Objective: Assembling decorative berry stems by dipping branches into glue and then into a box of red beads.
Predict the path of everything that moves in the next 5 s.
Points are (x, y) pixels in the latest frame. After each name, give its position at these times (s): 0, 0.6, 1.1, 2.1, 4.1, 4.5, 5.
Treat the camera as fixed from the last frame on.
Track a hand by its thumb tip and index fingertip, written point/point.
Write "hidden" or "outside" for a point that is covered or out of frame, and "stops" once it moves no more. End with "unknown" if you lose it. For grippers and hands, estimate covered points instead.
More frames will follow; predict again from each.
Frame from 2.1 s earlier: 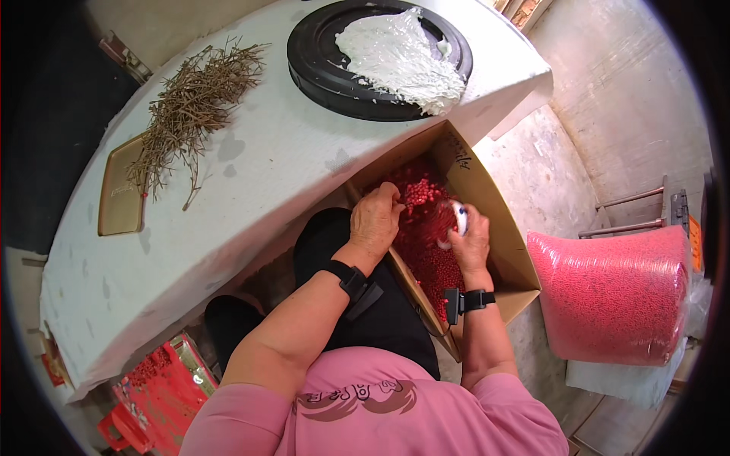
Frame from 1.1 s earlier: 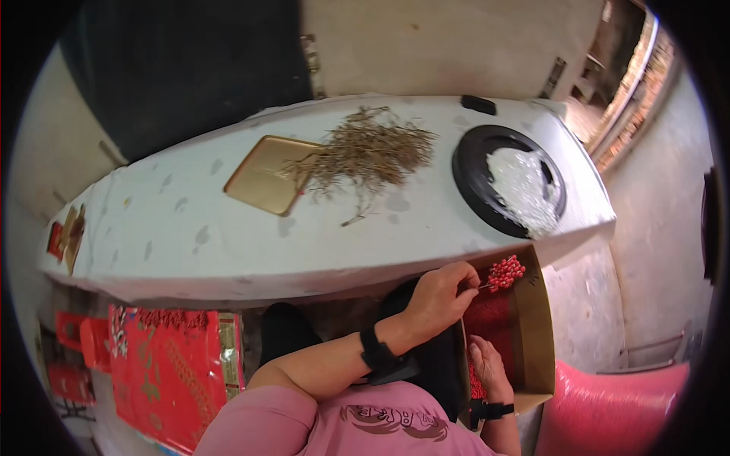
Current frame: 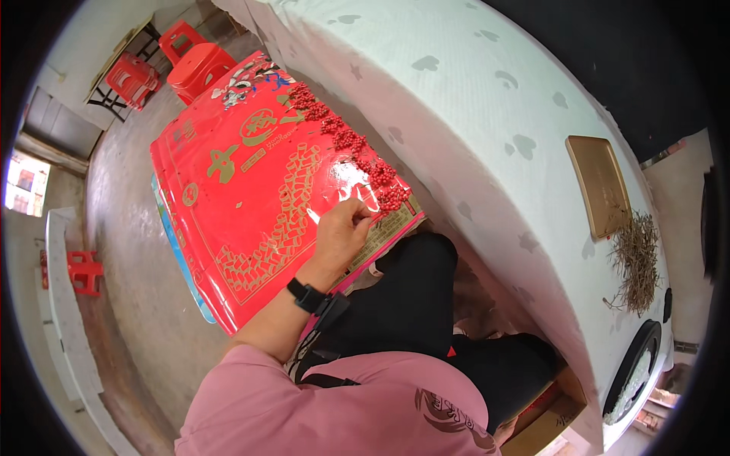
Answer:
red berry stem: (390, 199) (391, 188) (405, 189) (386, 180) hidden hidden hidden
small branched twig stem: (610, 302) (610, 302) (610, 302) (610, 302) (610, 302) (617, 302) (593, 367)
left hand: (367, 218)/(365, 213) (373, 206)/(371, 201) (400, 208)/(400, 198) (367, 192)/(359, 186) unknown
right hand: (506, 414)/(510, 411) (503, 422)/(513, 413) (495, 415)/(506, 405) (501, 422)/(514, 414) (489, 409)/(501, 402) (496, 410)/(504, 407) (574, 388)/(589, 382)

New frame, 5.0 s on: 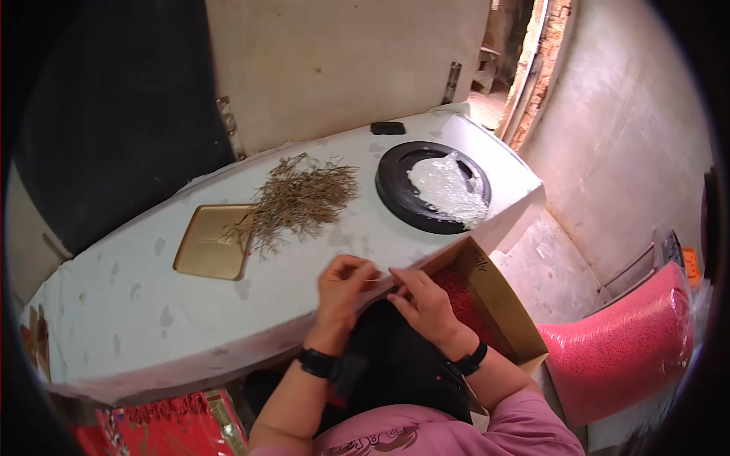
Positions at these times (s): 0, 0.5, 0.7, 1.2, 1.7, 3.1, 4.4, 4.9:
small branched twig stem: (378, 276) (383, 265) (414, 266) (469, 183) (470, 198) (457, 198) (449, 185) (484, 206)
left hand: (363, 263)/(360, 263) (396, 278)/(390, 276) (391, 274)/(388, 270) (184, 346)/(189, 371) (128, 428)/outside (277, 268)/(277, 276) (282, 271)/(279, 273) (281, 273)/(278, 275)
right hand: (399, 297)/(396, 279) (406, 283)/(400, 273) (431, 272)/(429, 265) (480, 185)/(480, 181) (483, 195)/(480, 196) (471, 198)/(470, 198) (466, 182)/(463, 182) (501, 198)/(499, 198)

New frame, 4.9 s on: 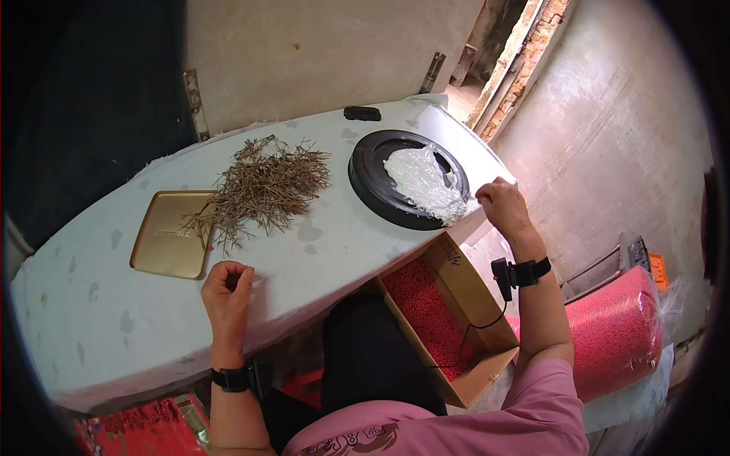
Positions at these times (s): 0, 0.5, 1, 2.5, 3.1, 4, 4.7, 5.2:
small branched twig stem: (463, 203) (449, 192) (441, 176) (440, 184) (472, 182) (467, 181) (473, 204) (455, 190)
right hand: (483, 197)/(480, 196) (467, 199)/(461, 199) (456, 181)/(452, 177) (455, 185)/(452, 185) (489, 192)/(484, 191) (481, 196)/(477, 191) (491, 215)/(488, 211) (472, 196)/(467, 193)

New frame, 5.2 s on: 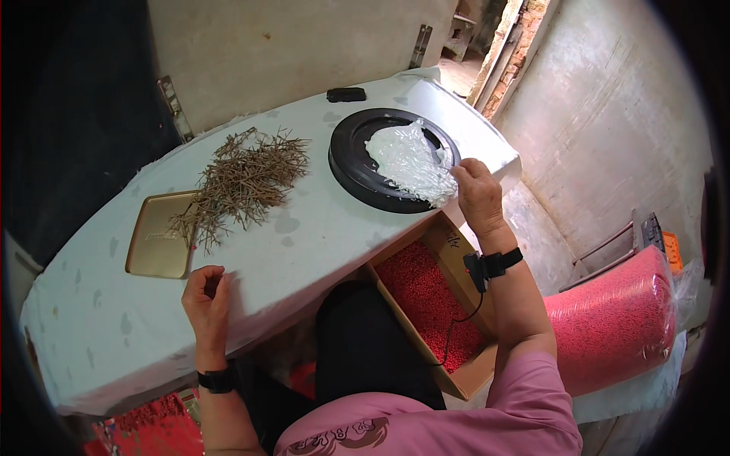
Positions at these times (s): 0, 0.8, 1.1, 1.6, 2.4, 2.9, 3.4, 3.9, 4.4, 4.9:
small branched twig stem: (443, 169) (449, 190) (443, 189) (446, 194) (436, 260) (420, 276) stops
small white bowl: hidden hidden hidden hidden hidden hidden hidden (427, 329) (437, 274) (437, 332)
right hand: (462, 174)/(455, 171) (463, 183)/(462, 179) (457, 197)/(455, 194) (465, 197)/(463, 194) (437, 281)/(434, 278) (421, 306)/(419, 296) (424, 345)/(423, 346) (438, 324)/(431, 314) (436, 283)/(451, 260) (426, 332)/(428, 325)

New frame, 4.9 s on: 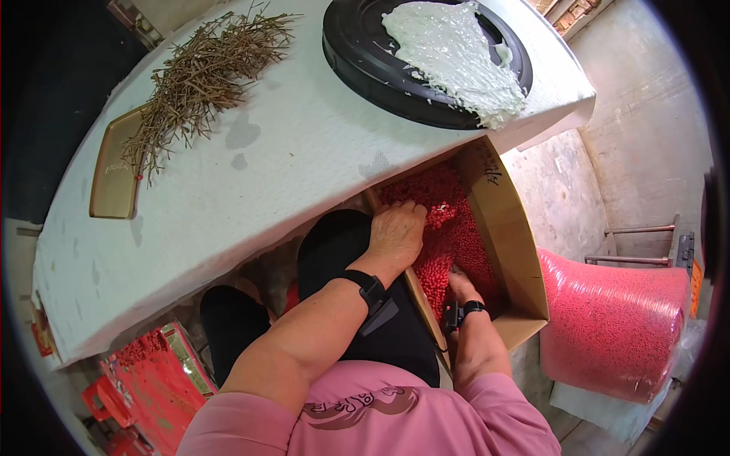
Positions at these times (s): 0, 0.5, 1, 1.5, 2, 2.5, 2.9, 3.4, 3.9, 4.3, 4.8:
small branched twig stem: (440, 212) (442, 216) (443, 220) (439, 198) (442, 198) (445, 199) (442, 196) (444, 204) (447, 212) stops
small white bowl: (453, 271) (488, 214) (445, 267) (487, 245) (498, 206) (459, 251) (445, 270) (491, 202) (451, 260) (454, 256) (491, 199)
left hand: (418, 221)/(416, 221) (413, 220)/(415, 219) (423, 220)/(422, 213) (416, 218)/(419, 211) (415, 222)/(423, 212) (422, 217)/(425, 204) (423, 215)/(422, 207) (419, 216)/(418, 209) (427, 220)/(426, 208) (420, 214)/(420, 212) (410, 219)/(418, 211)
right hand: (440, 270)/(444, 260) (488, 227)/(513, 197) (438, 271)/(449, 255) (503, 251)/(500, 228) (503, 219)/(527, 190) (454, 253)/(471, 236) (451, 263)/(451, 253) (496, 214)/(517, 186) (441, 262)/(453, 249) (467, 253)/(465, 241) (497, 209)/(514, 184)

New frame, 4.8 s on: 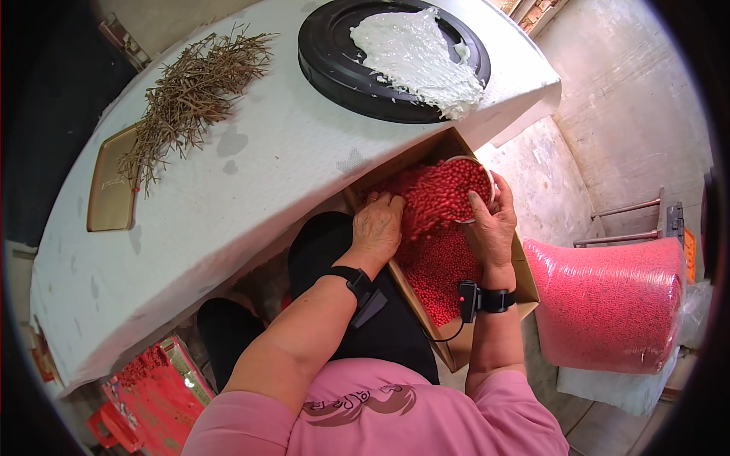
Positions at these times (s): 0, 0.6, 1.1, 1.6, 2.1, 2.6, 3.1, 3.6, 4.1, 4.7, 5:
small branched twig stem: (420, 208) (418, 208) (416, 208) (420, 208) (424, 208) (444, 195) (184, 317) (119, 409) (130, 406) (132, 414) (118, 366)
small white bowl: (465, 189) (442, 239) (440, 251) (470, 192) (442, 253) hidden hidden hidden hidden hidden hidden
left hand: (391, 216)/(398, 207) (396, 210)/(400, 205) (398, 212)/(403, 203) (396, 216)/(399, 213) (406, 209)/(405, 200) (423, 208)/(421, 209) (199, 344)/(194, 334) (130, 419)/(128, 418) (140, 412)/(140, 413) (144, 424)/(143, 425) (146, 384)/(138, 384)
right hand: (472, 198)/(486, 173) (441, 243)/(454, 224) (450, 250)/(448, 241) (478, 202)/(493, 179) (444, 254)/(459, 233) (456, 262)/(453, 246) (381, 238)/(379, 219) (187, 266)/(162, 257) (185, 257)/(159, 248) (163, 389)/(156, 391) (148, 378)/(143, 376)

